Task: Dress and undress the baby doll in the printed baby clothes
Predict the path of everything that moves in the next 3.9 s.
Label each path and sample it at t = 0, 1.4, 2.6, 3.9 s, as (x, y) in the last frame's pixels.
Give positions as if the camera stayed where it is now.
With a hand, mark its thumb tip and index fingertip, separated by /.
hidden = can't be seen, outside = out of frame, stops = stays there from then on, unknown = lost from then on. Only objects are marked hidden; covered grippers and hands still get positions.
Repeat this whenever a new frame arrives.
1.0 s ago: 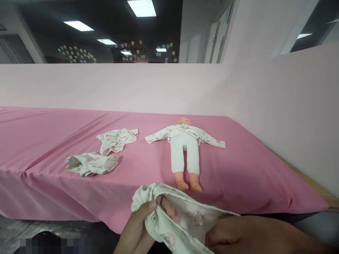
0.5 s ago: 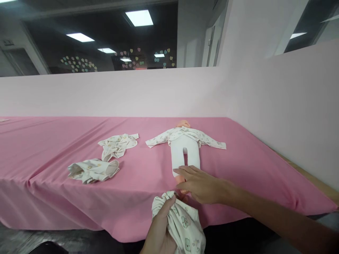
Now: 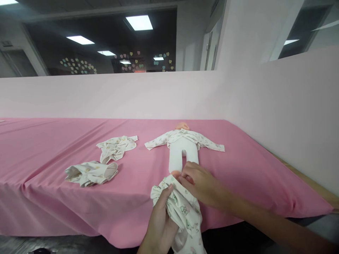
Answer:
white printed baby pants: (181, 210) (183, 184) (184, 188) (186, 161)
left hand: (175, 184)/(179, 178) (178, 184)/(175, 189) (170, 179)/(168, 172) (164, 180)/(161, 172)
right hand: (181, 176)/(189, 184) (182, 147)/(180, 147) (184, 160)/(183, 161) (225, 163)/(227, 164)

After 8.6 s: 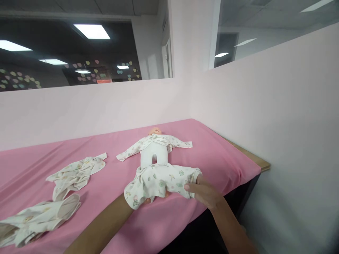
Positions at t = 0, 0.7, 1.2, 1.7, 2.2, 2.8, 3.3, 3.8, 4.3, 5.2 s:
white printed baby pants: (160, 181) (161, 177) (161, 175) (159, 187) (156, 198) (167, 185) (167, 183) (165, 179) (165, 178) (159, 184)

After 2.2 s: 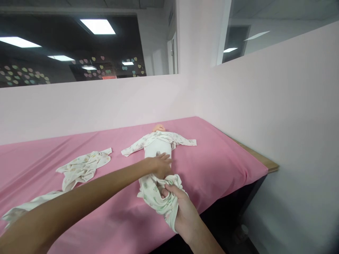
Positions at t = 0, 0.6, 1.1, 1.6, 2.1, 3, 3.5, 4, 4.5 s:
white printed baby pants: (160, 194) (170, 182) (171, 180) (169, 176) (169, 175) (162, 181) (162, 167) (162, 167) (162, 164)
left hand: (164, 177)/(172, 177) (170, 167)/(176, 164) (172, 165)/(179, 166) (173, 182)/(176, 174) (170, 170)/(169, 175) (155, 172)/(157, 172) (158, 150)/(152, 155) (146, 147)/(138, 154) (146, 144)/(143, 150)
right hand: (169, 177)/(165, 179) (185, 169)/(185, 167) (177, 165)/(177, 163) (179, 164)/(173, 167) (174, 169)/(177, 172) (163, 172)/(159, 172) (162, 141)/(160, 142) (170, 144)/(178, 148) (170, 141)/(173, 145)

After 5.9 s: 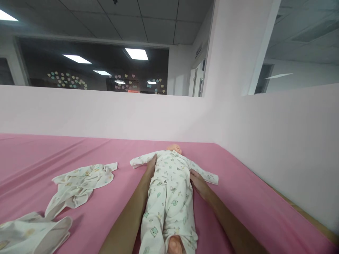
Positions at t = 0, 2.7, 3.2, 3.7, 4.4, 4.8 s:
white printed baby pants: (169, 198) (163, 212) (164, 211) (159, 213) (159, 207) (158, 219)
baby doll: (172, 178) (169, 183) (170, 182) (170, 186) (171, 182) (169, 185)
white printed baby shirt: (174, 156) (174, 156) (174, 156) (174, 156) (170, 159) (169, 161)
right hand: (187, 173)/(185, 173) (185, 174)/(183, 175) (187, 167)/(186, 171) (161, 163)/(164, 169) (165, 159)/(164, 162) (170, 155)/(171, 160)

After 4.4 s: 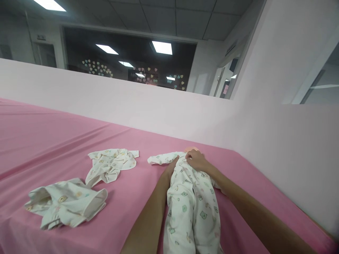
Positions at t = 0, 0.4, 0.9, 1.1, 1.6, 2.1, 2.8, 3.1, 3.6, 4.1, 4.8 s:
white printed baby pants: (192, 205) (195, 221) stops
white printed baby shirt: (189, 159) (188, 160) (186, 159) (185, 158) (189, 158) (191, 160) (193, 168) (194, 170) (195, 168) (196, 172) (191, 173)
left hand: (180, 156)/(187, 162) (177, 168)/(175, 169) (178, 161)/(180, 159) (170, 154)/(171, 160) (180, 156)/(178, 160) (179, 155)/(173, 161) (173, 176)/(173, 178) (167, 178)/(170, 176) (188, 175)/(188, 178) (183, 171)/(183, 173) (170, 173)/(170, 175)
right hand: (189, 158)/(187, 161) (195, 155)/(194, 160) (190, 159)/(187, 160) (193, 161)/(191, 158) (199, 155)/(198, 154) (206, 161)/(205, 158) (222, 185)/(217, 183) (216, 190)/(219, 194) (210, 189)/(206, 187) (206, 185)/(205, 191) (196, 156)/(198, 154)

